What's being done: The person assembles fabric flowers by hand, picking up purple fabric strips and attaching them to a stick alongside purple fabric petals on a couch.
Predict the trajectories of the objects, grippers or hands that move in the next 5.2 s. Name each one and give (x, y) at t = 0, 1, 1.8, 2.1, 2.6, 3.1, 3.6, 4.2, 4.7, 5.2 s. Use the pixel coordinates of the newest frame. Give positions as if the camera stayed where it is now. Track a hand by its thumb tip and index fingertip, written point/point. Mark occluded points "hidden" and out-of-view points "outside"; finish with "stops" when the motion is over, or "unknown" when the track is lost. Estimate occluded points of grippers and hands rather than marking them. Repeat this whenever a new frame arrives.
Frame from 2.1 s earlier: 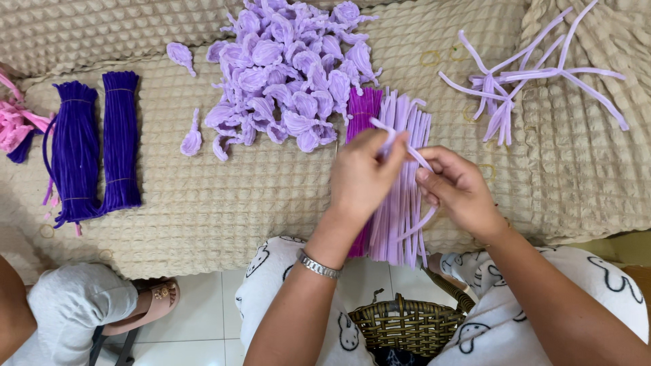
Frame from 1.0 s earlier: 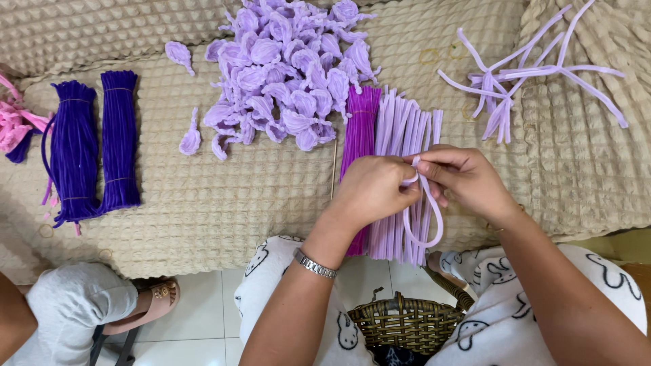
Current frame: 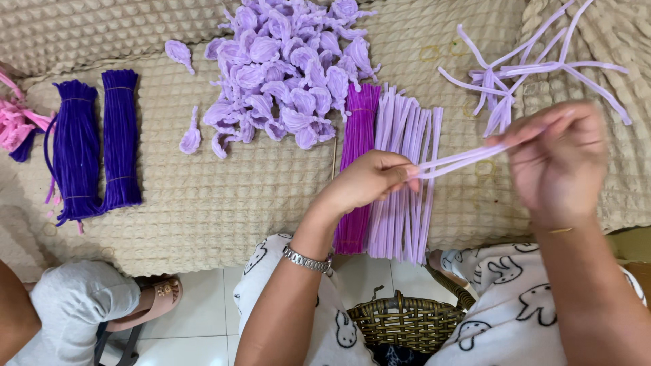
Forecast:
lilac pipe cleaner piece with folded tuft: (453, 163) hidden (413, 172) (423, 190) (418, 190) (415, 189) (409, 185) (433, 163) (430, 183) (424, 191)
left hand: (414, 171)/(419, 188) (412, 202)/(414, 205) (413, 143)/(407, 174) (412, 152)/(403, 179) (410, 151)/(403, 180) (408, 149)/(403, 180) (400, 147)/(393, 176) (420, 191)/(435, 140) (423, 189)/(416, 191) (430, 189)/(441, 210)
right hand: (548, 115)/(547, 125) (414, 182)/(422, 207) (426, 165)/(428, 196) (428, 171)/(439, 214) (427, 181)/(419, 211) (423, 192)/(418, 212) (421, 187)/(422, 212) (438, 167)/(424, 172) (434, 184)/(431, 189) (447, 181)/(434, 179)

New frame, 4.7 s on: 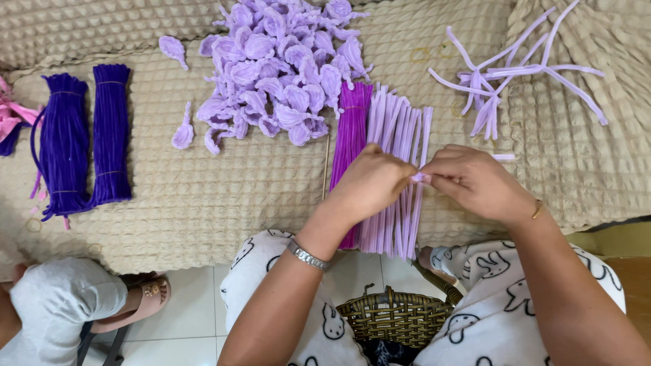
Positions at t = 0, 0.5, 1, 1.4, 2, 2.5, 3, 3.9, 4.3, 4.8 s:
lilac pipe cleaner piece with folded tuft: (420, 178) (415, 184) (426, 165) (427, 159) (429, 170) (421, 158) (444, 169) (539, 84) stops
pair of lilac pipe cleaners: hidden hidden hidden hidden hidden hidden hidden (421, 160) (399, 162) (423, 157)
left hand: (413, 185)/(407, 186) (420, 182)/(430, 203) (419, 173)/(412, 170) (415, 174)/(423, 178) (428, 174)/(433, 182) (415, 166)/(409, 157) (443, 181)/(455, 184) (403, 156)/(393, 142) (401, 156)/(397, 146) (392, 137)/(374, 128)
right hand: (424, 179)/(421, 184) (436, 175)/(423, 174) (436, 166)/(430, 163) (434, 160)/(439, 152) (435, 165)/(436, 164) (422, 161)/(428, 155) (446, 165)/(432, 163) (419, 162)/(421, 162) (400, 163)/(401, 153) (424, 143)/(423, 136)

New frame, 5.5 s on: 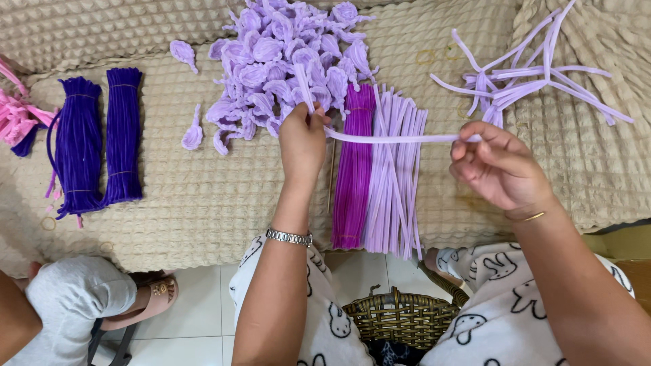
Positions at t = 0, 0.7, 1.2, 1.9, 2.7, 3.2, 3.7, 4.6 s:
pair of lilac pipe cleaners: (376, 139) (416, 205) (420, 187) (420, 203) (424, 198) (420, 211) (408, 208) (484, 154)
left hand: (316, 113)/(325, 110) (411, 172)/(409, 177) (425, 164)/(430, 142) (421, 163)/(430, 156) (441, 167)/(435, 156) (436, 181)/(428, 178) (432, 181)/(423, 181) (462, 206)/(464, 197)
right hand: (475, 150)/(459, 140) (444, 141)/(446, 128) (436, 148)/(436, 139) (434, 151)/(437, 139) (446, 141)/(447, 141) (432, 158)/(433, 150) (431, 160)/(428, 153) (510, 106)/(514, 102)

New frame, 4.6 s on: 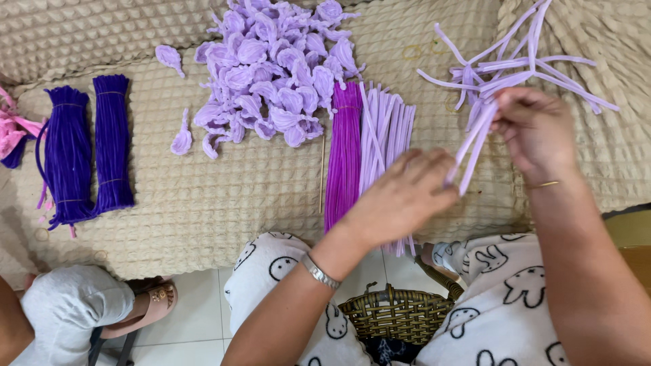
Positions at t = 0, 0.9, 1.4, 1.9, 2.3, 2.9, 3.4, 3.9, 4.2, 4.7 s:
pair of lilac pipe cleaners: (471, 147) (448, 194) (436, 149) (427, 152) (431, 156) (419, 165) (412, 164) (408, 161) (408, 162) (399, 157)
left hand: (449, 201)/(451, 192) (470, 235)/(477, 233) (429, 160)/(437, 146) (425, 162)/(431, 152) (427, 164)/(433, 159) (421, 169)/(424, 163) (419, 174)/(418, 165) (409, 168)/(412, 162) (407, 167)/(411, 161) (393, 143)/(387, 127)
right hand: (496, 99)/(499, 95) (433, 151)/(431, 147) (437, 141)/(437, 135) (435, 136)/(434, 136) (435, 146)/(434, 147) (420, 163)/(421, 153) (410, 162)/(409, 153) (413, 161)/(411, 156) (413, 160)/(411, 155) (415, 149)/(413, 154)

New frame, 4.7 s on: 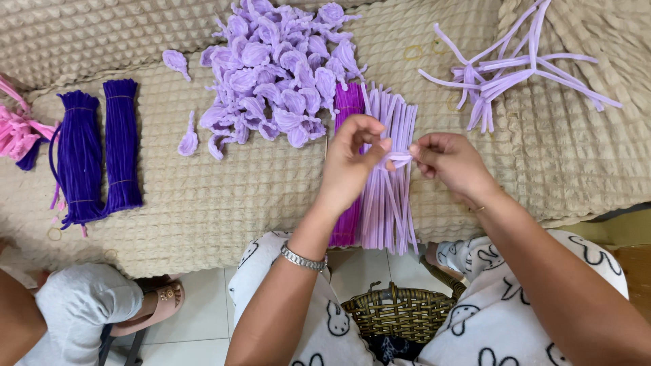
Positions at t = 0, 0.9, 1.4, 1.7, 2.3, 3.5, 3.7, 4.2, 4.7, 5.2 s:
pair of lilac pipe cleaners: (398, 158) (383, 160) (399, 140) (395, 143) (398, 156) (385, 157) (370, 144) (395, 147) (366, 153) (342, 114)
left hand: (391, 144)/(384, 128) (391, 142)/(384, 130) (399, 140)/(395, 146) (410, 148)/(413, 136) (407, 143)/(412, 137) (390, 133)/(400, 131) (370, 121)/(380, 115) (411, 140)/(413, 129) (347, 129)/(366, 146) (334, 109)/(354, 127)
right hand: (413, 150)/(411, 154) (387, 169)/(389, 195) (403, 157)/(402, 166) (401, 166)/(403, 179) (413, 153)/(405, 166) (396, 176)/(394, 187) (405, 162)/(389, 168) (394, 169)/(390, 187) (383, 185)/(380, 181) (386, 173)/(389, 167)

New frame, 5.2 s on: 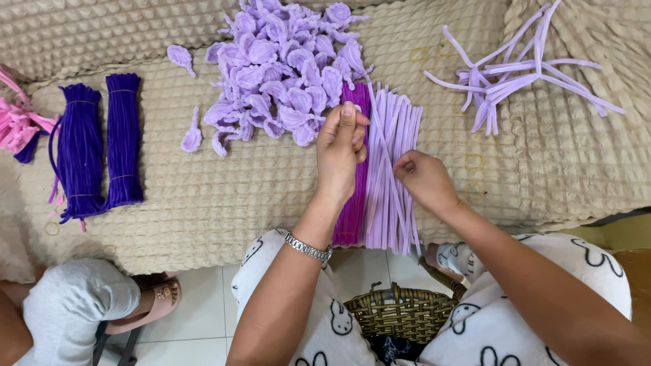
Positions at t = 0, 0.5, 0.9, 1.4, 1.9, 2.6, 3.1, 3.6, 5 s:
pair of lilac pipe cleaners: (354, 110) (361, 124) (370, 127) (383, 130) (394, 157) (386, 153) (404, 171) hidden (399, 155)
single lilac pipe cleaner: (392, 165) (394, 136) (415, 143) (458, 179) (460, 199) (434, 194) (429, 218) (458, 132) (429, 164)
left hand: (346, 104)/(366, 123) (380, 120)/(373, 133) (408, 162)/(405, 156) (379, 122)/(394, 143) (421, 148)/(419, 157) (398, 168)/(393, 165) (410, 181)/(402, 179) (408, 154)/(403, 179) (356, 121)/(373, 150)
right hand: (393, 170)/(395, 165) (389, 157)/(393, 150) (406, 139)/(400, 125) (439, 136)/(430, 174) (420, 152)/(417, 181) (453, 124)/(445, 128) (416, 158)/(414, 149) (512, 92)/(515, 98) (421, 157)/(430, 183)

